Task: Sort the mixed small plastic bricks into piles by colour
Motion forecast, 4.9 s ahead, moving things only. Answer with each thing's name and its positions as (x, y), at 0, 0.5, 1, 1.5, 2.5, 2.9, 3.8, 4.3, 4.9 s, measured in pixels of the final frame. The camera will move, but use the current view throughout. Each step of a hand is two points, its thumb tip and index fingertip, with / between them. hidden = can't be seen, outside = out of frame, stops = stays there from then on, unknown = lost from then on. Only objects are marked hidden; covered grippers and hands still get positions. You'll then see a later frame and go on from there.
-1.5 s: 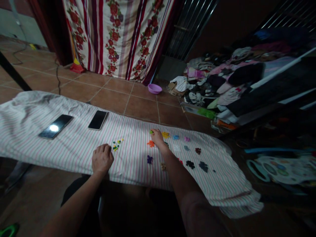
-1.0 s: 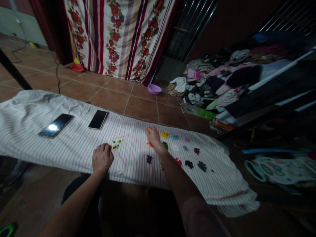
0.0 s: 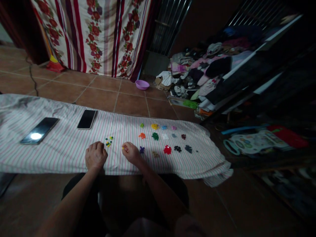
small yellow brick: (123, 149) (160, 156) (166, 150) (163, 135) (155, 129) hidden hidden hidden hidden
small yellow brick: hidden hidden hidden hidden hidden hidden (109, 145) (130, 157) (157, 156)
right hand: (125, 150)/(122, 148) (161, 159)/(159, 157) (166, 154)/(165, 151) (164, 136)/(161, 134) (157, 130)/(154, 128) (120, 142)/(117, 142) (109, 148)/(108, 148) (131, 159)/(128, 157) (159, 158)/(158, 156)

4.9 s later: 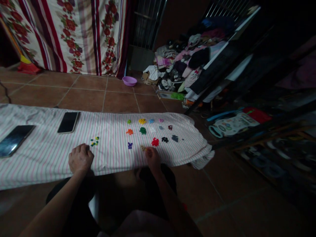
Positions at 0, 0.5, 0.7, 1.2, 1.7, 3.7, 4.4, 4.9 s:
small yellow brick: (145, 149) (151, 137) (150, 130) (147, 121) (146, 121) hidden hidden hidden
right hand: (147, 151)/(146, 149) (153, 140)/(151, 138) (151, 132)/(150, 131) (148, 121)/(146, 120) (147, 123)/(145, 120) unknown

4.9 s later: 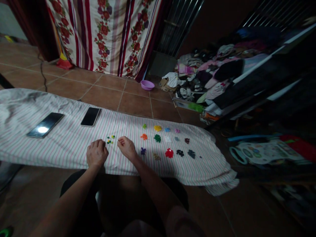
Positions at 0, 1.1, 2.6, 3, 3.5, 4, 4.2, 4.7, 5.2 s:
dark green brick: (118, 140) (162, 137) hidden hidden hidden hidden hidden hidden hidden
dark green brick: hidden hidden hidden hidden (111, 140) (126, 140) (135, 141) (159, 140) (161, 140)
right hand: (119, 142)/(118, 141) (164, 139)/(161, 137) (126, 141)/(123, 140) (110, 143)/(109, 140) (111, 142)/(109, 140) (128, 144)/(125, 140) (137, 145)/(134, 141) (160, 143)/(158, 139) (163, 143)/(161, 138)

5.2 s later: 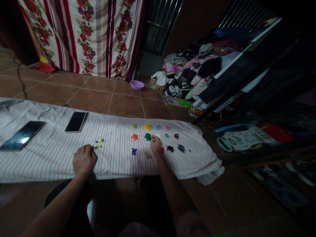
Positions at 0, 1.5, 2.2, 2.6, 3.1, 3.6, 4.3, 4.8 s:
dark green brick: (102, 139) (102, 139) (102, 139) (102, 139) (102, 139) (103, 138) (122, 136) (145, 137)
right hand: (154, 140)/(151, 136) (153, 141)/(151, 135) (155, 141)/(153, 134) (139, 138)/(136, 135) (106, 140)/(101, 139) (105, 140)/(102, 139) (122, 138)/(121, 137) (147, 138)/(145, 137)

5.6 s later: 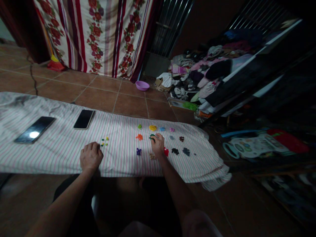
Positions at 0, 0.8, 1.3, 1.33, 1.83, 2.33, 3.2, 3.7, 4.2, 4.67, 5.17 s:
lime green brick: (107, 144) (107, 144) (106, 144) (106, 144) (110, 145) (121, 138) (142, 127) (142, 127) hidden hidden hidden
right hand: (153, 140)/(150, 138) (119, 148)/(114, 146) (107, 146)/(106, 142) (107, 146)/(106, 143) (110, 146)/(109, 145) (124, 142)/(120, 139) (142, 123)/(144, 122) (143, 127)/(140, 126) unknown

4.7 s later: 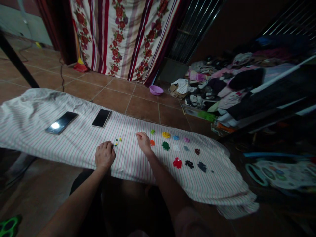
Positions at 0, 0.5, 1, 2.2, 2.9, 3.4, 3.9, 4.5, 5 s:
lime green brick: (121, 140) (120, 140) (121, 139) (145, 134) (150, 133) (154, 133) (155, 133) hidden hidden
right hand: (139, 136)/(135, 135) (120, 141)/(119, 141) (122, 142)/(120, 140) (145, 136)/(143, 134) unknown

